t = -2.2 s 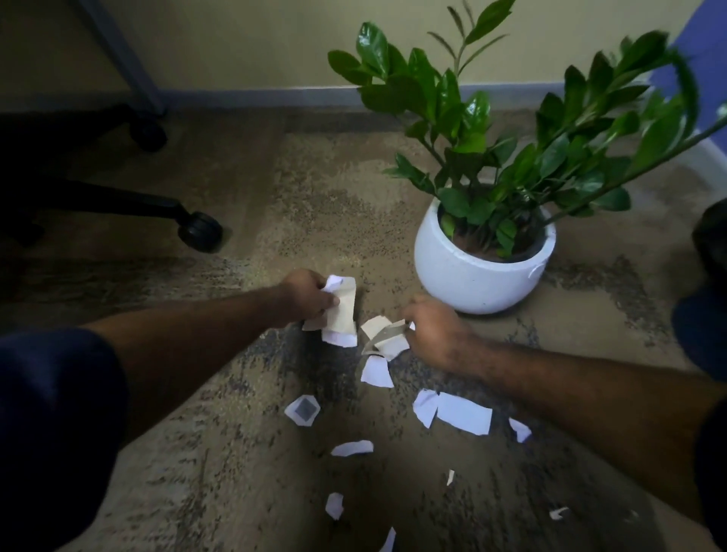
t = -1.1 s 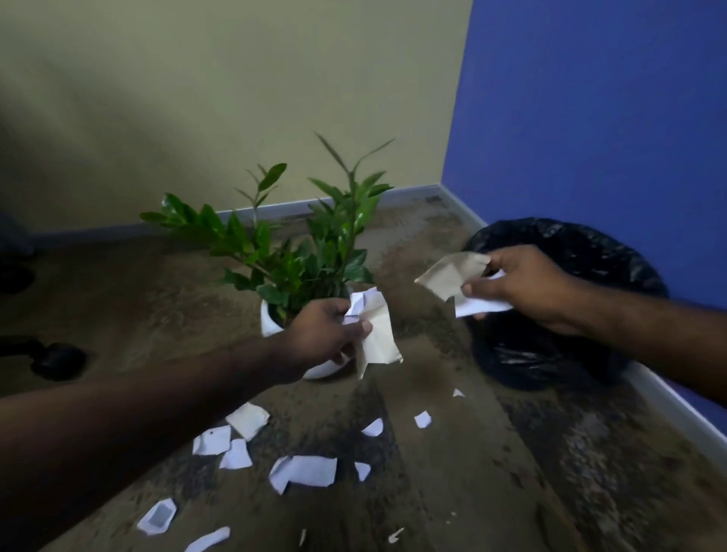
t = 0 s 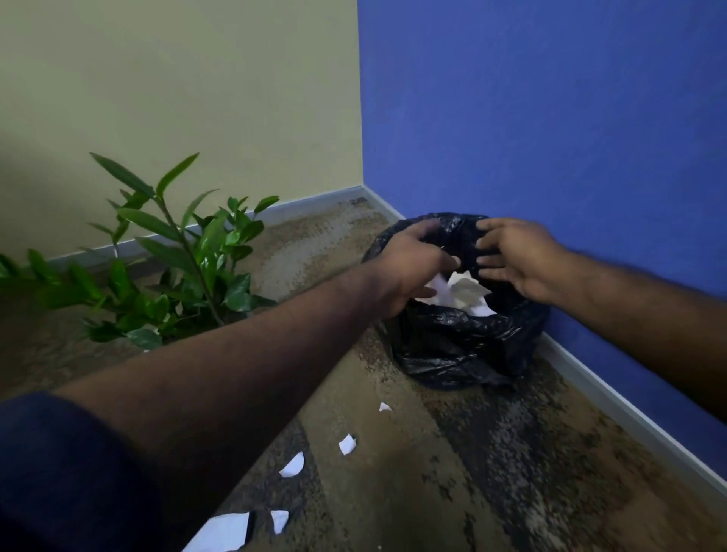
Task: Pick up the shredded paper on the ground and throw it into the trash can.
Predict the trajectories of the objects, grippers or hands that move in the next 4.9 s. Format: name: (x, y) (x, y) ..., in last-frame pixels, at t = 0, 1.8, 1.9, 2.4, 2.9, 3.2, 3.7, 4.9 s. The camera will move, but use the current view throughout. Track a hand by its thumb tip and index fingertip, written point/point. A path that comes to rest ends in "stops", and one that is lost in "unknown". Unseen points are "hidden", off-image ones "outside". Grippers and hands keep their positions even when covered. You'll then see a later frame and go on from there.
long wide white paper strip: (220, 533) (220, 533) (220, 533) (226, 541) (224, 533) (226, 530) (238, 512) (448, 232)
left hand: (457, 267)/(445, 225) outside outside outside (202, 549)/(205, 548) (206, 544)/(208, 544) (219, 529)/(216, 530) (438, 249)/(430, 237)
right hand: (479, 244)/(471, 226) outside outside (273, 529)/(282, 537) (283, 522)/(277, 528) (291, 478)/(289, 457) (309, 449)/(307, 454) (494, 236)/(486, 240)

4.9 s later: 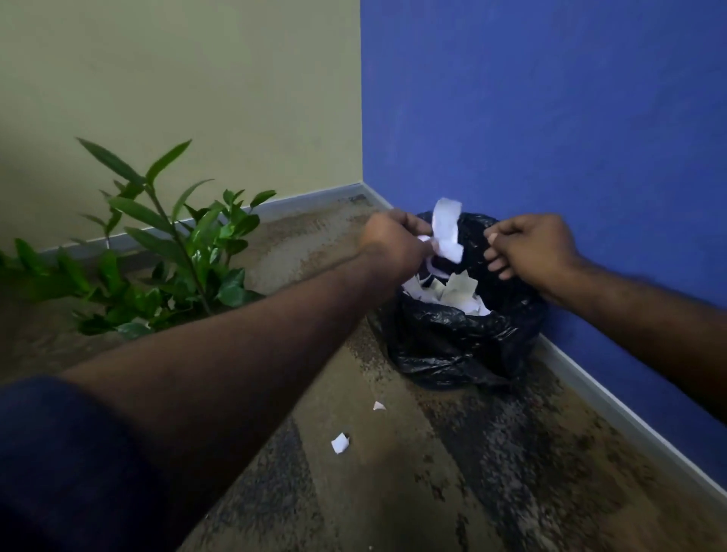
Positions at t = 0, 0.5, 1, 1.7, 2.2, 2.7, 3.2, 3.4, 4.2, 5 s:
white paper scrap with grey patch: outside outside outside outside outside outside outside (48, 521) hidden (152, 387)
white paper piece with black dot: (85, 519) (85, 519) (85, 519) (85, 519) (85, 519) (85, 519) (85, 519) (72, 513) (92, 528) (194, 389)
cream paper piece: (132, 482) (132, 482) (132, 482) (132, 482) (132, 482) (132, 482) (103, 501) (99, 503) (101, 532) (223, 394)
white trapezoid paper piece: (114, 532) (114, 532) (114, 532) (114, 532) (114, 532) (114, 532) (101, 544) (99, 546) outside outside
left hand: (435, 247)/(427, 235) (346, 293)/(354, 299) (79, 535)/(88, 517) outside outside outside outside (48, 523)/(32, 488) (63, 517)/(71, 513) (157, 388)/(153, 386)
right hand: (492, 235)/(484, 239) (439, 253)/(436, 257) (293, 427)/(290, 432) outside outside (124, 517)/(124, 527) (121, 531)/(120, 520) (116, 529)/(114, 536) (102, 516)/(101, 525) (223, 362)/(217, 359)

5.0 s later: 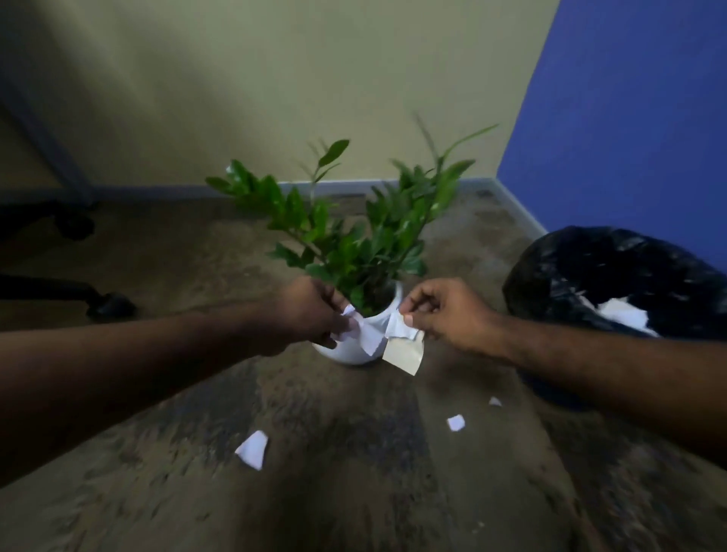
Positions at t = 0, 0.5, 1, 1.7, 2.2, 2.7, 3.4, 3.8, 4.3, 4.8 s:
white paper scrap with grey patch: (345, 323) (572, 283) hidden hidden hidden hidden hidden hidden hidden hidden
white paper piece with black dot: (367, 335) (623, 267) (633, 308) hidden hidden hidden hidden hidden hidden hidden
cream paper piece: (403, 347) (628, 244) (669, 326) hidden hidden hidden hidden hidden hidden hidden
white trapezoid paper piece: (252, 450) (252, 450) (252, 450) (252, 450) (252, 450) (286, 439) (348, 408) (363, 399) (451, 349) (527, 311)
left hand: (354, 326)/(349, 323) (574, 269)/(581, 277) (636, 277)/(625, 258) (438, 335)/(451, 330) unknown
right hand: (407, 320)/(405, 316) (652, 239)/(657, 227) (718, 289)/(703, 264) (543, 321)/(538, 319) (491, 410)/(476, 406) (464, 427)/(458, 422) (496, 397)/(490, 397) (500, 402)/(488, 403) (543, 289)/(541, 286) (694, 277)/(693, 268)

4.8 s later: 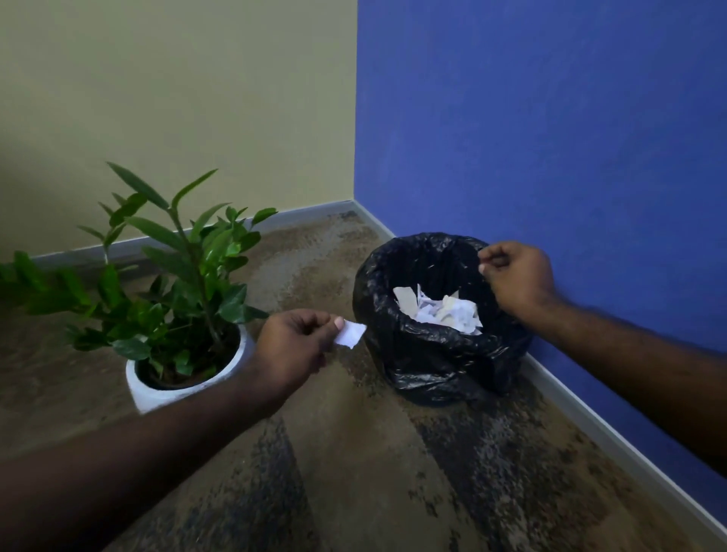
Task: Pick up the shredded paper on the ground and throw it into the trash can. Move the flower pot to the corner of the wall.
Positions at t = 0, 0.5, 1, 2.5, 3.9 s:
green plant in white pot: (190, 381) (190, 381) (190, 381) (180, 395) hidden
white trapezoid paper piece: (350, 333) (456, 283) hidden hidden hidden
left hand: (342, 320)/(346, 333) (443, 268)/(419, 259) (354, 329)/(354, 306) (151, 381)/(143, 365) unknown
right hand: (481, 266)/(478, 259) (473, 271)/(467, 270) (420, 266)/(413, 264) (213, 376)/(231, 351) outside

